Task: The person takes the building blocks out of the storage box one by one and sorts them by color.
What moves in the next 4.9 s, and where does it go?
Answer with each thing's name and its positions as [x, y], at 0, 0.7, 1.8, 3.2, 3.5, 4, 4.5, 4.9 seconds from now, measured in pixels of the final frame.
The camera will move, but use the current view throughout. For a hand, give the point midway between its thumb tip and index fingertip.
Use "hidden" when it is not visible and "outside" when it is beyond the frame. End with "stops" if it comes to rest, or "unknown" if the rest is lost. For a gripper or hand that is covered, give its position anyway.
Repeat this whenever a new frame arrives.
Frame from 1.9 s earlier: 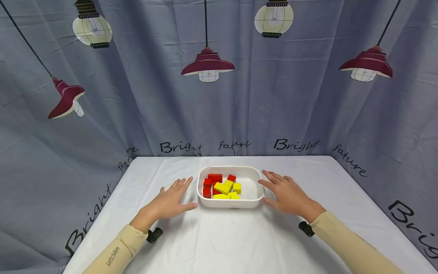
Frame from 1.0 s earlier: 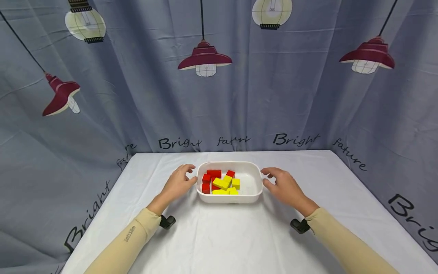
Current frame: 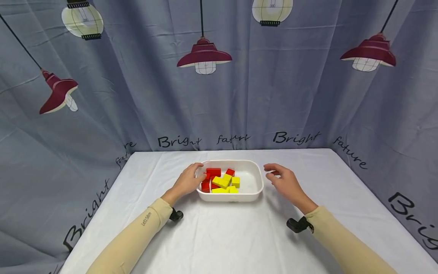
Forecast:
right hand: [271, 170] [258, 160] [241, 158] [236, 166] [236, 170] [236, 173] stops

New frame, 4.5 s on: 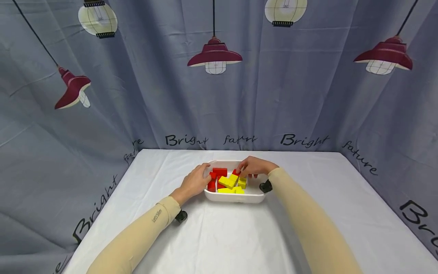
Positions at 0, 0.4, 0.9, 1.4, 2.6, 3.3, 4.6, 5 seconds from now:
small yellow cube block: [242, 182] [242, 182] [241, 182] [238, 181] [239, 183] [238, 182] [241, 173] [246, 166]
right hand: [244, 176] [244, 177] [244, 177] [244, 180] [245, 183] [245, 183] [248, 172] [254, 165]

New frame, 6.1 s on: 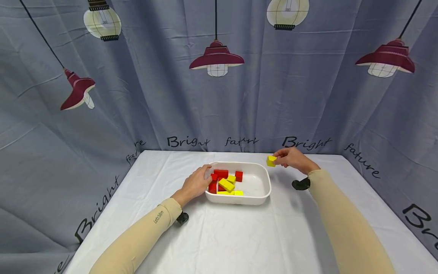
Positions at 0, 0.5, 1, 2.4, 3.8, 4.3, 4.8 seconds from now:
small yellow cube block: [272, 161] [275, 163] [275, 168] [275, 173] stops
right hand: [278, 160] [281, 164] [281, 167] [283, 171] [283, 168] [278, 168] [270, 172]

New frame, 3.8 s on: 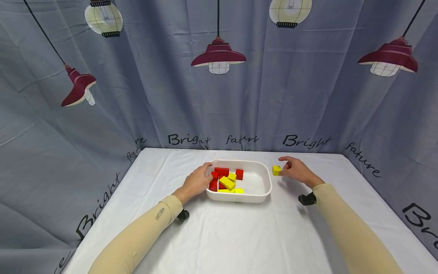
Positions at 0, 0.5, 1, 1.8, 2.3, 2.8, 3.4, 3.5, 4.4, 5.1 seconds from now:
right hand: [284, 167] [279, 166] [271, 170] [257, 174] [250, 178] [245, 184] [243, 187] [244, 186] stops

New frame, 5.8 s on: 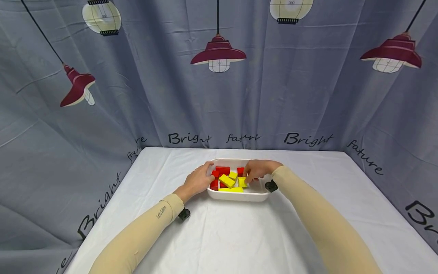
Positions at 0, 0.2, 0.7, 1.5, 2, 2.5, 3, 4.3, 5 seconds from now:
small yellow cube block: [242, 182] [244, 182] [245, 180] [249, 173] [255, 166] [269, 158] [280, 156] [292, 168] [292, 170]
right hand: [249, 183] [251, 182] [252, 180] [256, 173] [263, 166] [277, 158] [289, 157] [299, 167] [302, 166]

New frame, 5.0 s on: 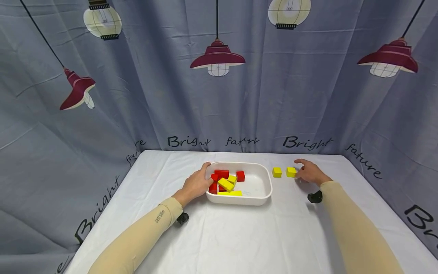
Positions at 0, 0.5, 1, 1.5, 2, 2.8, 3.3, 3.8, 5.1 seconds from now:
right hand: [301, 169] [299, 165] [283, 164] [269, 168] [258, 175] [244, 176] [241, 178] [239, 177] [240, 181]

